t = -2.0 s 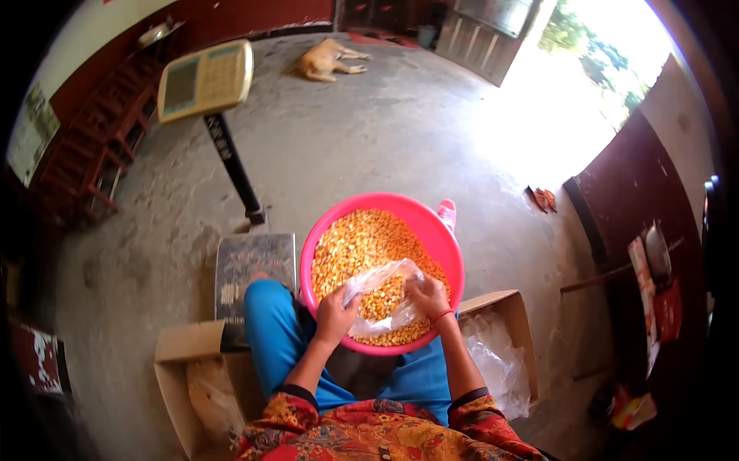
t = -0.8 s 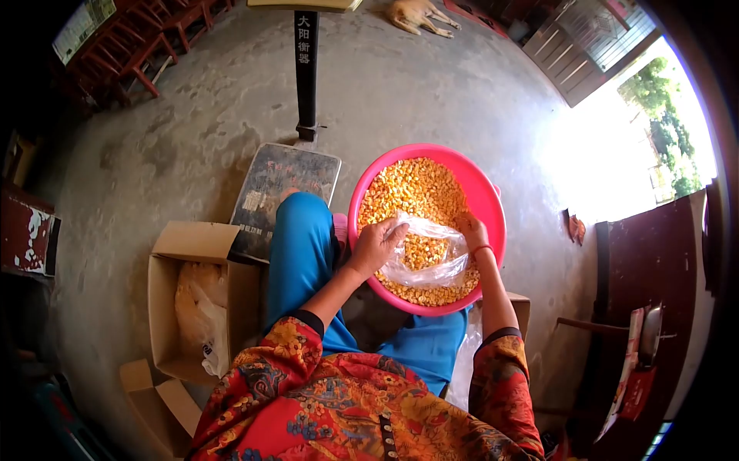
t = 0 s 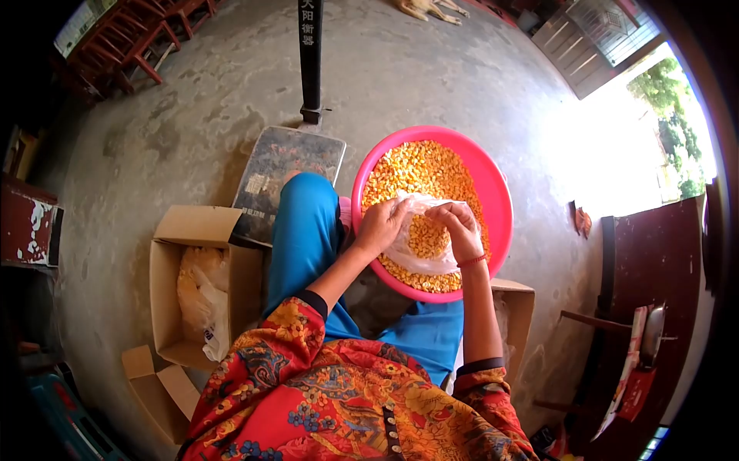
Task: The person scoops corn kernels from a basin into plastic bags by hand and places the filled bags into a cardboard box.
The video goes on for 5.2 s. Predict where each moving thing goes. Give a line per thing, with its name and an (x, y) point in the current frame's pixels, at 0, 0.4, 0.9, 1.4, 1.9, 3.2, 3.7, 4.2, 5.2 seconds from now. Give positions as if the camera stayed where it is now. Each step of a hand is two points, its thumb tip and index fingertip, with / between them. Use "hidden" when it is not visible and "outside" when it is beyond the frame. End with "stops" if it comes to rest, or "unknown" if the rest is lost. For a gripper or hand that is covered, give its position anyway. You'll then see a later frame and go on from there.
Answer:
left hand: (409, 202)/(404, 206) (417, 218)/(409, 211) (413, 215)/(406, 210) (412, 217)/(406, 212) (411, 207)/(401, 214) (412, 216)/(406, 213) (412, 208)/(407, 209) (410, 204)/(403, 205) (413, 217)/(409, 211)
right hand: (445, 211)/(437, 213) (458, 187)/(451, 190) (437, 176)/(443, 176) (454, 171)/(443, 173) (457, 191)/(445, 198) (424, 168)/(429, 171) (474, 175)/(468, 176) (447, 208)/(435, 212) (421, 175)/(426, 174)

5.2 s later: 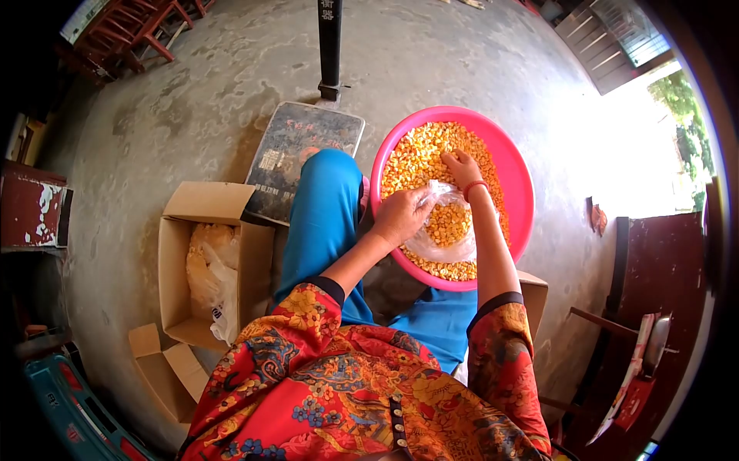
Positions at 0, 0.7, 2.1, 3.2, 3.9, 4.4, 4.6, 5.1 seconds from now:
clear plastic bag of corn kernels: (443, 224) (445, 224) (452, 222) (477, 175) (488, 182) stops
left hand: (435, 200)/(431, 194) (433, 193)/(426, 192) (431, 191)/(424, 188) (454, 153)/(454, 145) (473, 149)/(478, 150) (470, 151)/(469, 160) (466, 145)/(467, 154) (467, 151)/(467, 151)
right hand: (444, 157)/(449, 156) (454, 205)/(451, 205) (493, 200)/(496, 184) (509, 200)/(516, 175) (451, 228)/(443, 219) (417, 216)/(418, 207) (425, 218)/(426, 212) (463, 197)/(454, 212)

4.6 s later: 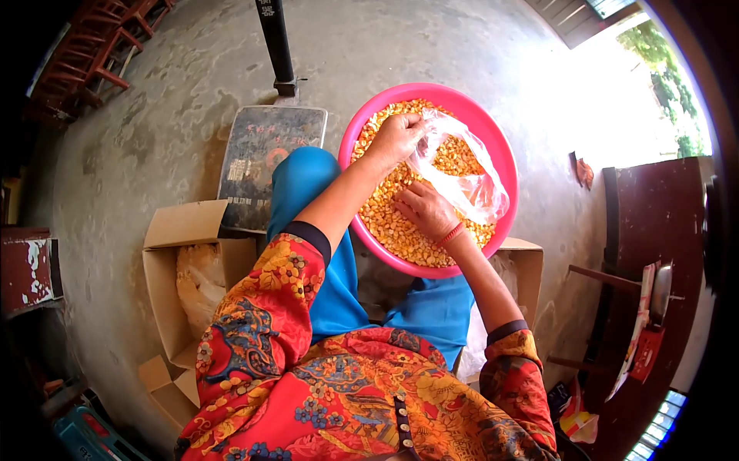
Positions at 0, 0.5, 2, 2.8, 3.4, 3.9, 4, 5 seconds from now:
right hand: (401, 208)/(402, 201) (437, 182)/(430, 200) (399, 222)/(399, 214) (469, 176)/(458, 191) (458, 156)/(457, 152) (394, 219)/(385, 202) (395, 218)/(390, 204) (487, 143)/(479, 160)

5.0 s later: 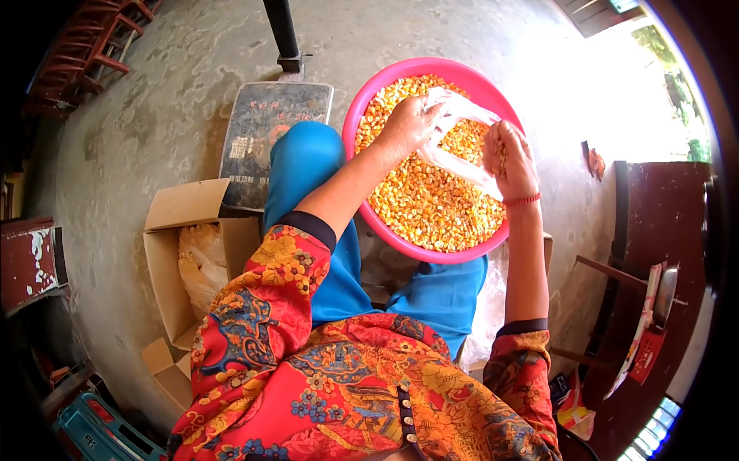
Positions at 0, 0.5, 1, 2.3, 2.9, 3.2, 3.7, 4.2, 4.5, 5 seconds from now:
clear plastic bag of corn kernels: (464, 141) (471, 138) (479, 138) (500, 32) (290, 47) (241, 80) (247, 135) (252, 131) stops
right hand: (503, 123)/(494, 140) (517, 146)/(523, 132) (563, 143)/(558, 132) (496, 209)/(505, 193) (493, 209)/(498, 195) (492, 208)/(496, 195) (492, 207)/(495, 194) (494, 208)/(499, 195) (493, 208)/(499, 193) (489, 205)/(496, 187)

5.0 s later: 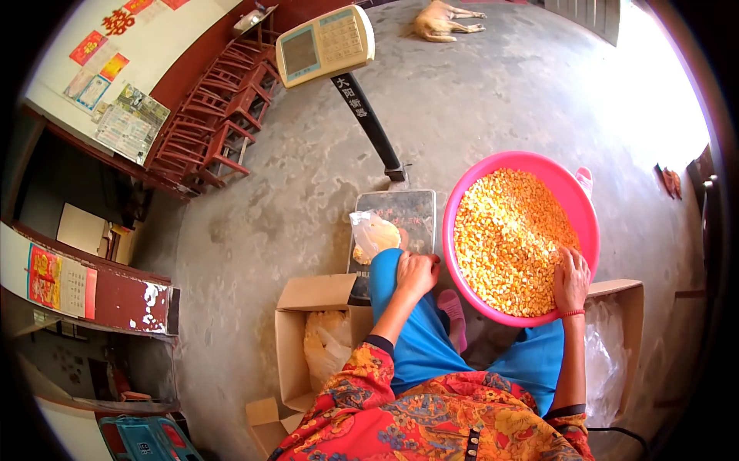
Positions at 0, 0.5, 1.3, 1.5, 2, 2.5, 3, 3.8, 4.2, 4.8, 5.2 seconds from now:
clear plastic bag of corn kernels: (374, 235) (374, 235) (374, 235) (374, 235) (374, 235) (369, 232) (436, 187) (508, 257) (519, 270) (502, 263) (509, 263)
left hand: (437, 265)/(436, 264) (440, 263)/(437, 258) (438, 263)/(437, 259) (436, 264)/(435, 261) (370, 224)/(342, 214) (338, 203)/(342, 207) (327, 97)/(343, 78) (483, 248)/(496, 237) (490, 272)/(464, 239) (474, 254)/(480, 242) (488, 249)/(483, 239)
right hand: (562, 267)/(565, 250) (515, 264)/(516, 244) (476, 242)/(468, 227) (513, 222)/(503, 212) (549, 266)/(553, 245) (553, 262)/(559, 247) (552, 263)/(559, 247) (539, 253)/(534, 239) (568, 317)/(567, 313) (518, 271)/(516, 263) (497, 285)/(496, 280)

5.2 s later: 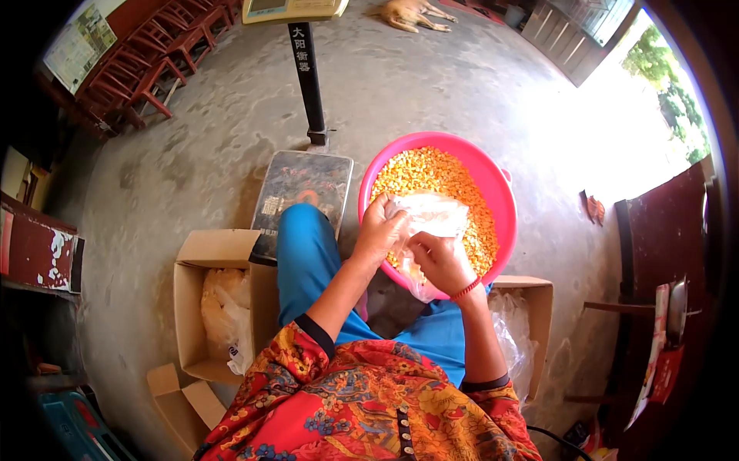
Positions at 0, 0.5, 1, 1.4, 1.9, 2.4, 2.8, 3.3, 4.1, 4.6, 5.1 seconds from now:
clear plastic bag of corn kernels: (427, 230) (432, 227) (440, 231) (435, 227) (439, 226) (447, 235) (447, 237) (438, 227) (436, 221) (443, 218) (427, 223)
left hand: (407, 213)/(404, 202) (400, 216)/(403, 199) (418, 214)/(415, 209) (424, 223)/(425, 217) (439, 199)/(436, 191) (429, 199)/(430, 197) (426, 202)/(424, 197) (448, 219)/(441, 205) (480, 190)/(479, 183) (505, 204)/(501, 200) (456, 173)/(452, 166)
right hand: (416, 247)/(414, 242) (434, 254)/(433, 243) (415, 225)/(416, 223) (407, 224)/(416, 206) (433, 204)/(426, 197) (487, 178)/(475, 181) (473, 190)/(467, 185) (418, 225)/(423, 209) (413, 204)/(427, 192) (435, 196)/(447, 189) (440, 177)/(444, 171)

